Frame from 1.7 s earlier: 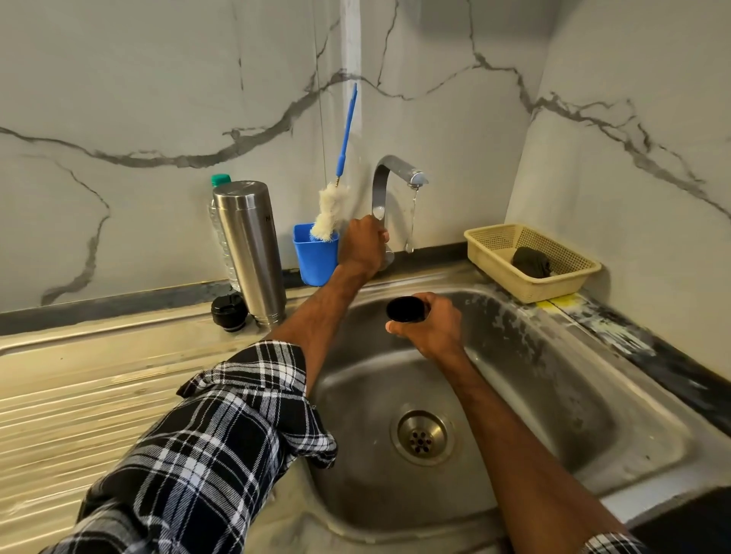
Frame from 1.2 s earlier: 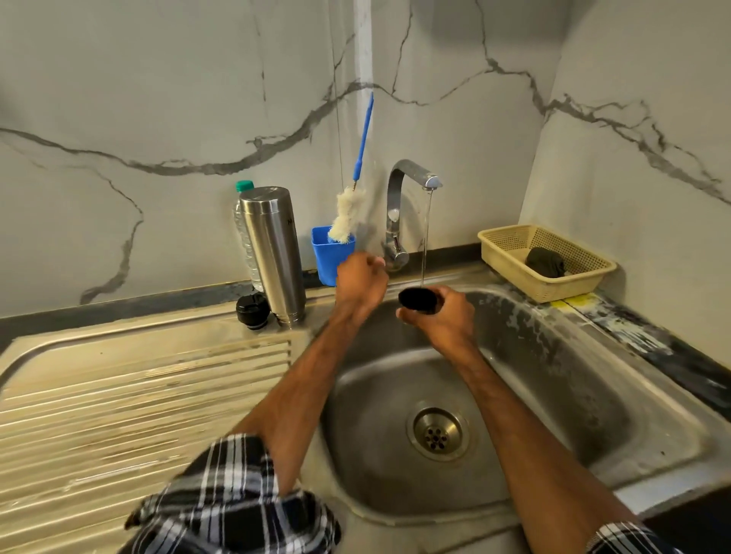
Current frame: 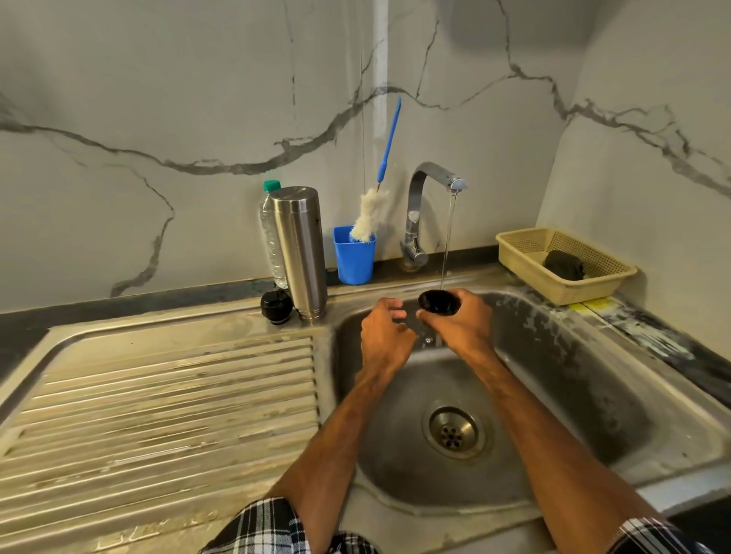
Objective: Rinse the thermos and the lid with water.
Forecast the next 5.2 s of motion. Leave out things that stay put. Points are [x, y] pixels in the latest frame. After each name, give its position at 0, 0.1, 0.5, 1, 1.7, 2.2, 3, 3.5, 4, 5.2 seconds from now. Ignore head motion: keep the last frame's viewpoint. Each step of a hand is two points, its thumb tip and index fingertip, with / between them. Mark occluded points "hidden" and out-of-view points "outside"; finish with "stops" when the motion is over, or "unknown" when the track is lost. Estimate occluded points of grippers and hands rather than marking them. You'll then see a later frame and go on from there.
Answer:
steel thermos lid cup: [439, 305] [433, 320] [437, 318] [438, 310] [441, 305] [426, 314] [432, 313] [428, 325] [437, 318] [440, 295]
left hand: [402, 333]/[397, 305] [405, 331]/[401, 307] [407, 335]/[405, 311] [418, 338]/[410, 311] [418, 334]/[413, 314] [399, 318]/[403, 304] [409, 333]/[408, 309] [401, 325]/[401, 305] [403, 327]/[405, 307] [438, 297]/[447, 304]
right hand: [420, 322]/[437, 304] [418, 331]/[431, 313] [420, 326]/[433, 309] [419, 315]/[447, 297] [423, 315]/[440, 298] [421, 302]/[424, 310] [423, 307]/[432, 309] [416, 315]/[430, 318] [418, 325]/[434, 310] [439, 306]/[435, 304]

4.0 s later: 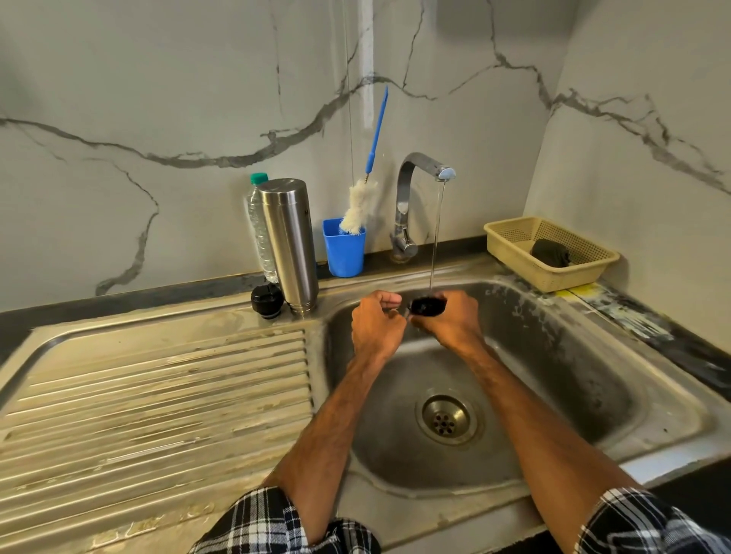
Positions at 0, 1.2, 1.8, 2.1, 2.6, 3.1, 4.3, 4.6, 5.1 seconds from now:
steel thermos lid cup: [428, 308] [431, 285] [432, 278] [436, 282] [434, 289] [443, 269] [437, 270] stops
left hand: [395, 318]/[396, 299] [429, 288]/[437, 294] [445, 271]/[439, 267] [438, 262]/[437, 272] [436, 262]/[452, 268] [450, 268]/[440, 251] [443, 257]/[437, 253] [453, 264]/[442, 262] [438, 264]/[420, 248]
right hand: [409, 315]/[425, 300] [430, 296]/[426, 294] [449, 280]/[439, 276] [432, 289]/[425, 282] [443, 281]/[440, 278] [457, 274]/[448, 269] [449, 273]/[439, 273] [457, 278]/[441, 275] [440, 273]/[434, 275]

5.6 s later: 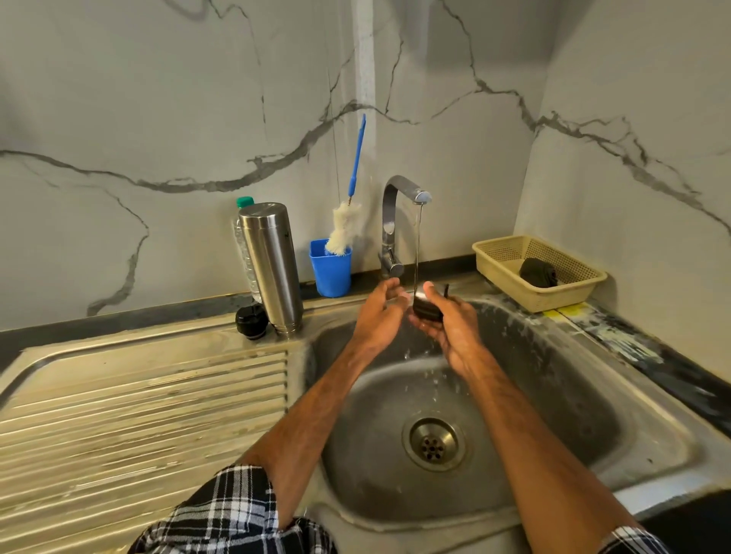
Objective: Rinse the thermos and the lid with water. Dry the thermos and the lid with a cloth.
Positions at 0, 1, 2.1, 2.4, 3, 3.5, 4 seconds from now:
steel thermos lid cup: [429, 303] [419, 306] [399, 337] [395, 310] [416, 351] [417, 309] [410, 345]
left hand: [406, 295]/[399, 279] [394, 292]/[388, 255] [373, 368]/[394, 352] [349, 368]/[361, 340] [354, 373]/[366, 347] [353, 376]/[370, 356] [368, 382]/[363, 341]
right hand: [424, 291]/[424, 296] [418, 295]/[415, 300] [375, 340]/[390, 325] [372, 329]/[393, 293] [400, 371]/[410, 345] [395, 323]/[420, 291] [398, 361]/[413, 328]

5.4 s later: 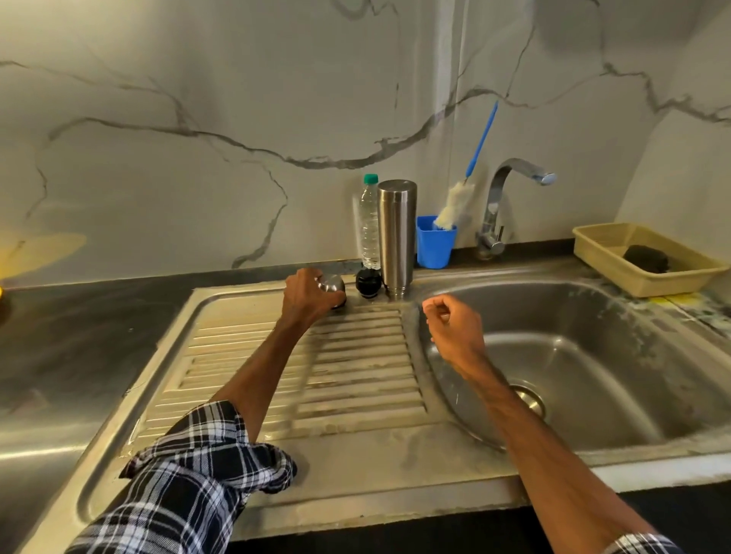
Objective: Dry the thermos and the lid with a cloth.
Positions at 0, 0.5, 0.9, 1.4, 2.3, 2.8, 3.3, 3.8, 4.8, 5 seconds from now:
dark green cloth: [645, 259] [645, 259] [645, 259] [645, 259] [643, 254] [647, 221] [502, 294] [475, 297] [474, 307] [470, 305]
left hand: [343, 294]/[326, 289] [344, 298]/[316, 280] [409, 307]/[411, 292] [616, 301]/[621, 259] [617, 318]/[655, 274] [577, 278]/[584, 262] [494, 279]/[500, 264] [477, 268]/[470, 280] [444, 289]/[458, 296] [447, 281]/[453, 290]
right hand: [426, 304]/[424, 307] [429, 309]/[427, 310] [493, 300]/[490, 296] [675, 253]/[664, 248] [661, 252]/[649, 249] [670, 227]/[672, 214] [524, 268]/[512, 260] [488, 272]/[484, 264] [484, 316]/[464, 290] [461, 331]/[462, 293]

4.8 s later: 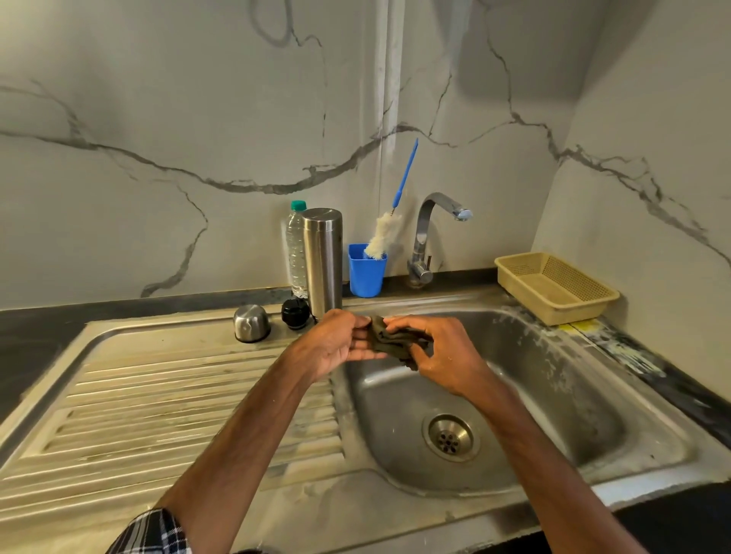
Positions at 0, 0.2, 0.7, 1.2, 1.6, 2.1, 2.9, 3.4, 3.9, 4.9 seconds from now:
steel thermos flask: [324, 264] [324, 264] [324, 264] [324, 264] [325, 267] [383, 307] [389, 339] [381, 344] [358, 295] [369, 334]
dark green cloth: [397, 340] [393, 339] [408, 337] [416, 341] [419, 338] [434, 317] [433, 326] [451, 325] [421, 329] [416, 380]
left hand: [368, 322]/[382, 329] [370, 314]/[378, 322] [345, 278]/[351, 296] [355, 286]/[304, 259] [349, 279]/[312, 261] [410, 291]/[396, 301] [397, 319]/[389, 326] [372, 312]/[400, 322] [384, 300]/[367, 289] [372, 337]/[376, 341]
right hand: [407, 349]/[386, 323] [382, 367]/[384, 327] [402, 331]/[398, 318] [409, 327]/[410, 319] [413, 322]/[414, 316] [432, 302]/[424, 299] [430, 312]/[431, 301] [452, 308]/[434, 307] [422, 313]/[407, 317] [434, 396]/[401, 351]

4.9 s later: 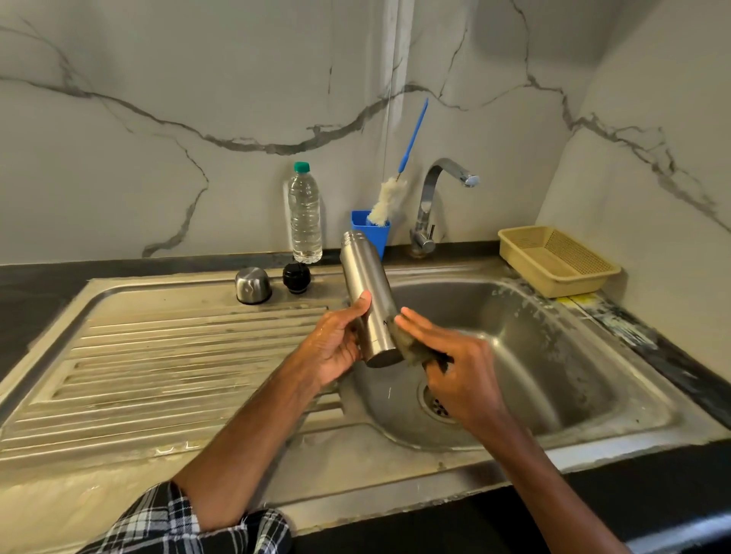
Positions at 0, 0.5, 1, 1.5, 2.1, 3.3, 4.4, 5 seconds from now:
steel thermos flask: [370, 298] [370, 300] [372, 302] [388, 303] [385, 301] [403, 316] [399, 324] [393, 315]
dark green cloth: [416, 343] [401, 356] [408, 342] [402, 338] [398, 334] [418, 261] [414, 259] [418, 267]
left hand: [374, 301]/[377, 306] [371, 299]/[377, 306] [370, 297]/[375, 305] [382, 303]/[391, 304] [377, 302]/[387, 297] [395, 315]/[383, 278] [393, 319]/[402, 315] [385, 311]/[395, 296]
right hand: [432, 359]/[403, 313] [420, 368]/[392, 338] [426, 360]/[405, 317] [422, 351]/[393, 316] [409, 342]/[390, 318] [434, 278]/[410, 237] [428, 283]/[406, 237] [430, 289]/[411, 241]

